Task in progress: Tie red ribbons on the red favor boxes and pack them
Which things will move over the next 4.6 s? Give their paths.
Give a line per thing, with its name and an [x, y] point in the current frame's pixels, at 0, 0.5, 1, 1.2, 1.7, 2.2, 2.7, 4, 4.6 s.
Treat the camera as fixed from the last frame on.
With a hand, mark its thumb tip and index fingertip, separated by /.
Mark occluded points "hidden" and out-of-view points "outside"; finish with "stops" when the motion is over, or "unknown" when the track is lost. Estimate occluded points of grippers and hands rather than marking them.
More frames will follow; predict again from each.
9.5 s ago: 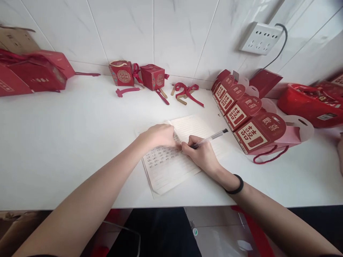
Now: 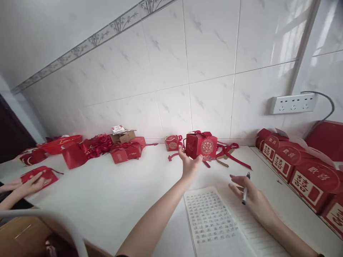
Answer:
red hexagonal favor box with ribbon bow: [201, 146] [208, 173] [211, 180] [215, 189] [218, 199] [214, 199] [217, 202] [217, 203] [216, 206]
clear pen with black tip: [246, 188] [234, 189] [240, 189] [244, 187] [252, 182] [254, 186] [255, 193] [253, 224] [253, 224]
left hand: [200, 155]/[183, 144] [207, 192]/[196, 162] [204, 184]/[200, 165] [192, 168]/[195, 176] [207, 176]/[199, 183] [206, 179]/[198, 184] [204, 184]/[196, 188] [207, 181]/[205, 185] [206, 180]/[207, 185]
right hand: [229, 183]/[231, 181] [216, 184]/[222, 177] [224, 184]/[226, 178] [229, 177]/[231, 172] [237, 171]/[243, 181] [232, 176]/[241, 181] [230, 184]/[239, 187] [237, 179]/[248, 201] [225, 193]/[238, 203]

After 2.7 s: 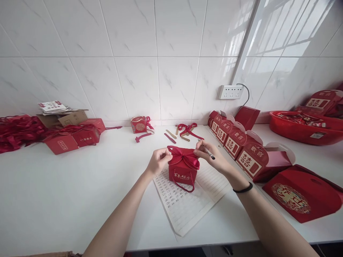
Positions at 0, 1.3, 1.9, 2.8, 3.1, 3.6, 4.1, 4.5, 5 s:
clear pen with black tip: [209, 153] [207, 175] stops
left hand: [172, 156]/[165, 161] [175, 152]/[173, 157] [174, 151]/[175, 156] [172, 150]/[169, 153] [169, 152]/[167, 154] [169, 155]/[169, 154] [168, 157]/[170, 157] [173, 152]/[171, 154] [171, 149]/[168, 157]
right hand: [193, 150]/[198, 152] [198, 145]/[204, 161] [189, 158]/[198, 164] [190, 153]/[192, 155] [191, 156]/[191, 152] [191, 151]/[193, 150] [194, 155]/[193, 150] [193, 154]/[193, 149] [191, 147]/[196, 153]

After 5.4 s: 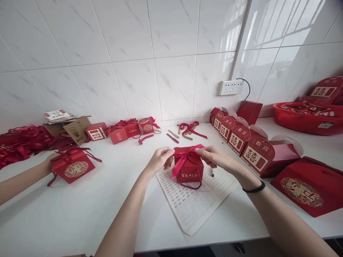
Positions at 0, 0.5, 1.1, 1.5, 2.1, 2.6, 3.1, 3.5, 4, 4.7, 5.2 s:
left hand: [176, 150]/[170, 159] [177, 150]/[171, 158] [175, 154]/[169, 157] [175, 149]/[172, 155] [179, 154]/[172, 161] [187, 157]/[191, 155] [187, 157]/[189, 156] [188, 158]/[191, 158] [186, 156]/[187, 148] [186, 157]/[188, 156] [186, 156]/[188, 158]
right hand: [193, 150]/[207, 158] [195, 148]/[204, 156] [193, 151]/[204, 160] [195, 148]/[207, 157] [196, 150]/[206, 161] [195, 146]/[201, 157] [195, 149]/[195, 156] [196, 150]/[191, 155] [195, 146]/[200, 155] [198, 162]/[207, 166] [199, 173]/[216, 180]

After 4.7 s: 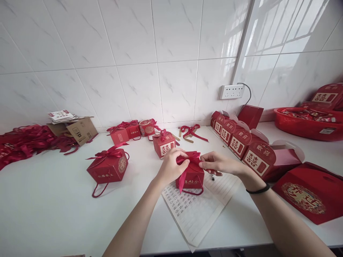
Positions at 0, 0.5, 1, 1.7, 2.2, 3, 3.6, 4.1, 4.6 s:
right hand: [198, 164]/[208, 169] [200, 176]/[217, 183] [202, 162]/[210, 174] [196, 153]/[200, 158] [196, 153]/[198, 158] [195, 153]/[197, 157] [195, 155]/[195, 156] stops

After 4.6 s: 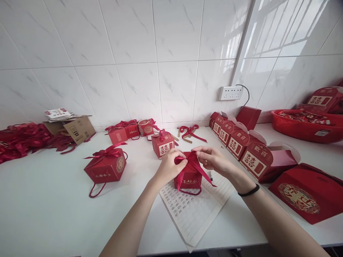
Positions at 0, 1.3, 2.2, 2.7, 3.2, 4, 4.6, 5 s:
left hand: [186, 160]/[186, 161] [180, 152]/[174, 160] [177, 152]/[173, 160] [178, 153]/[171, 161] [179, 152]/[171, 161] [180, 154]/[171, 161] stops
right hand: [195, 153]/[193, 155] [196, 150]/[205, 158] [197, 149]/[203, 156] [196, 151]/[200, 158] [196, 152]/[200, 158] [197, 153]/[200, 158] [197, 153]/[199, 158] [198, 154]/[204, 160]

